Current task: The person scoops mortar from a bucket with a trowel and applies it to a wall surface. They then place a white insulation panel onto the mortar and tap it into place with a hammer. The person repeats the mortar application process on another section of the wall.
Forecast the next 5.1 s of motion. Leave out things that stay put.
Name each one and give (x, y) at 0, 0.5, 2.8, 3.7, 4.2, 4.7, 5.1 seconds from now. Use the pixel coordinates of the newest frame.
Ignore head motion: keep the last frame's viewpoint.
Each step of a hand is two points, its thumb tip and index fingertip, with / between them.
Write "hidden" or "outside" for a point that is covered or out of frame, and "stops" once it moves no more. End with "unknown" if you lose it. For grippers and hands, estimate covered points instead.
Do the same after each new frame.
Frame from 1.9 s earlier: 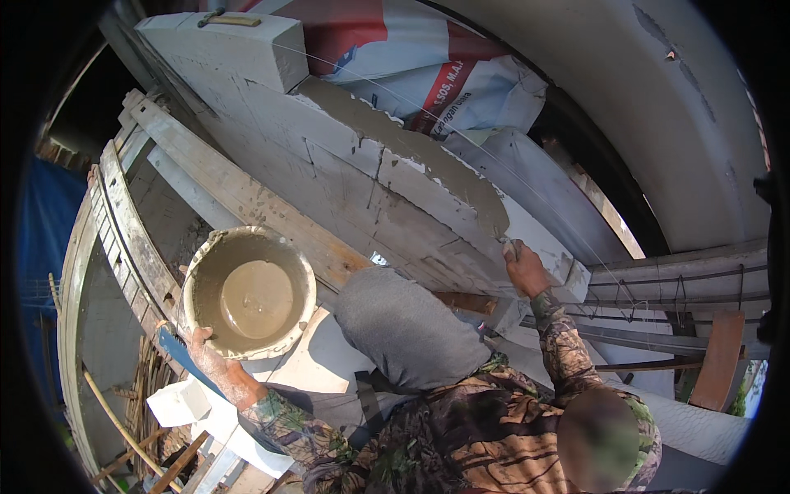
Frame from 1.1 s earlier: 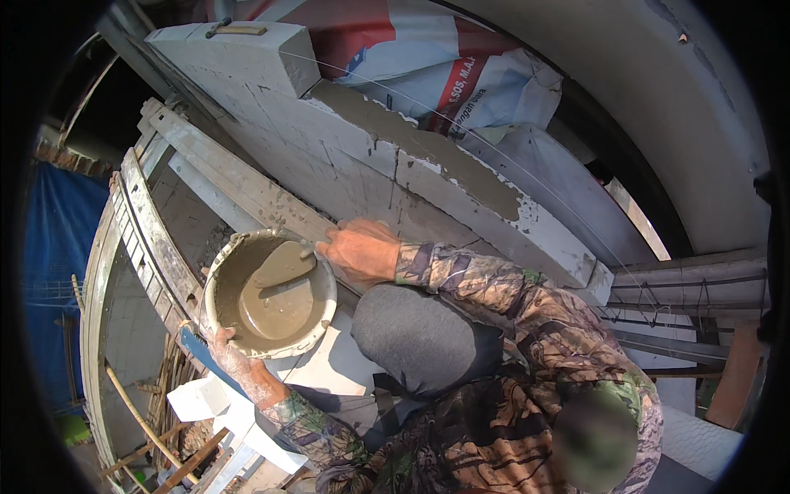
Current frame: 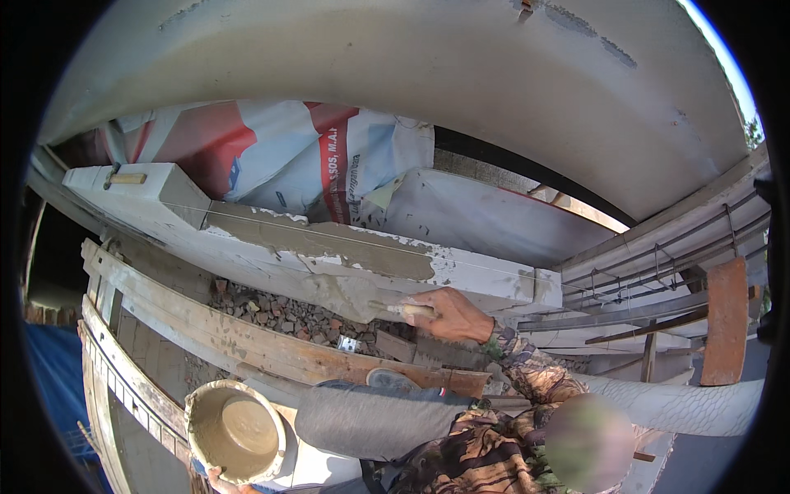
mortar bucket: (236, 432) (239, 429) (253, 446) (240, 440) (244, 450) (245, 429) (247, 427)
wooden-handled trowel: (360, 301) (477, 273) (303, 280) (319, 290) (283, 371) (264, 406) (281, 423)
left hand: (213, 462)/(207, 450) (216, 469)/(213, 457) (228, 487)/(225, 475) (223, 460)/(219, 458) (222, 482)/(220, 476) (238, 465)/(223, 455) (239, 453)/(219, 442)
right hand: (412, 321)/(406, 304) (497, 305)/(501, 289) (322, 300)/(329, 291) (315, 340)/(325, 325) (331, 386)/(323, 368) (288, 377)/(272, 367) (296, 395)/(280, 388)

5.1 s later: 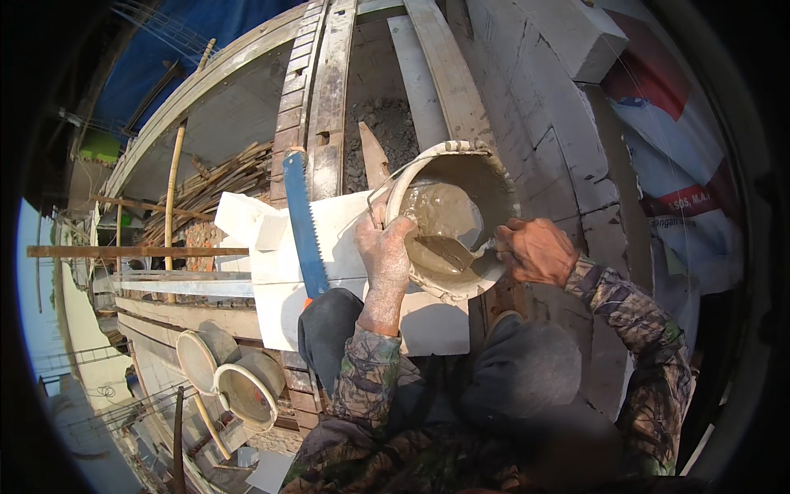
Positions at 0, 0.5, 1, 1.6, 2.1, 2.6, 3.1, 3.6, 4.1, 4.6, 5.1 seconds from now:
mortar bucket: (452, 221) (430, 216) (391, 213) (375, 222) stops
wooden-handled trowel: (459, 253) (456, 246) (586, 168) (578, 70) (580, 66) (579, 72) (588, 75) (564, 77) (589, 87) (559, 112) (611, 105)
left hand: (408, 223)/(398, 188) (361, 203)/(361, 200) (328, 207)/(338, 199) (323, 218)/(326, 209) (323, 220)/(318, 212) stops
right hand: (510, 262)/(506, 239) (503, 276)/(500, 254) (587, 227)/(578, 206) (548, 94)/(570, 96) (548, 84)/(569, 85) (548, 82)/(564, 89) (562, 81)/(575, 87) (536, 103)/(541, 102) (567, 111)/(573, 111) (550, 150)/(563, 143) (624, 125)/(614, 123)

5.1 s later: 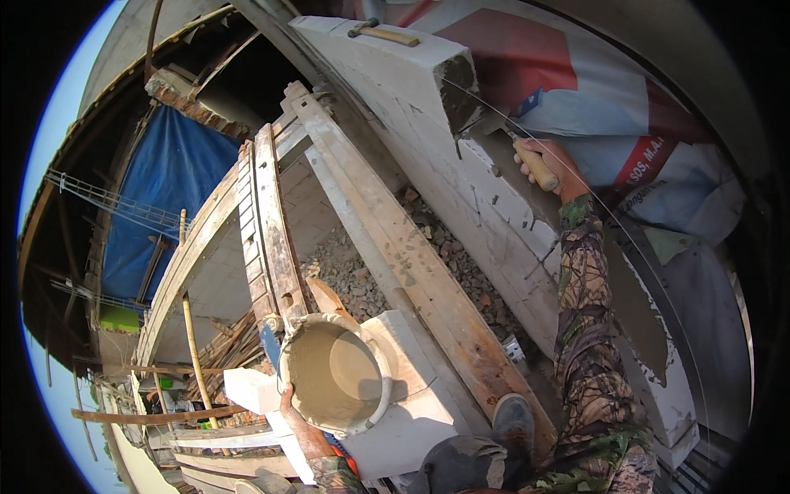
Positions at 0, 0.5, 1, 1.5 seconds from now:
wooden-handled trowel: (501, 130) (450, 143) (469, 146) (437, 175)
right hand: (524, 142)/(517, 146) (445, 191)/(458, 181) (454, 183)/(465, 177) (445, 223)/(455, 203)

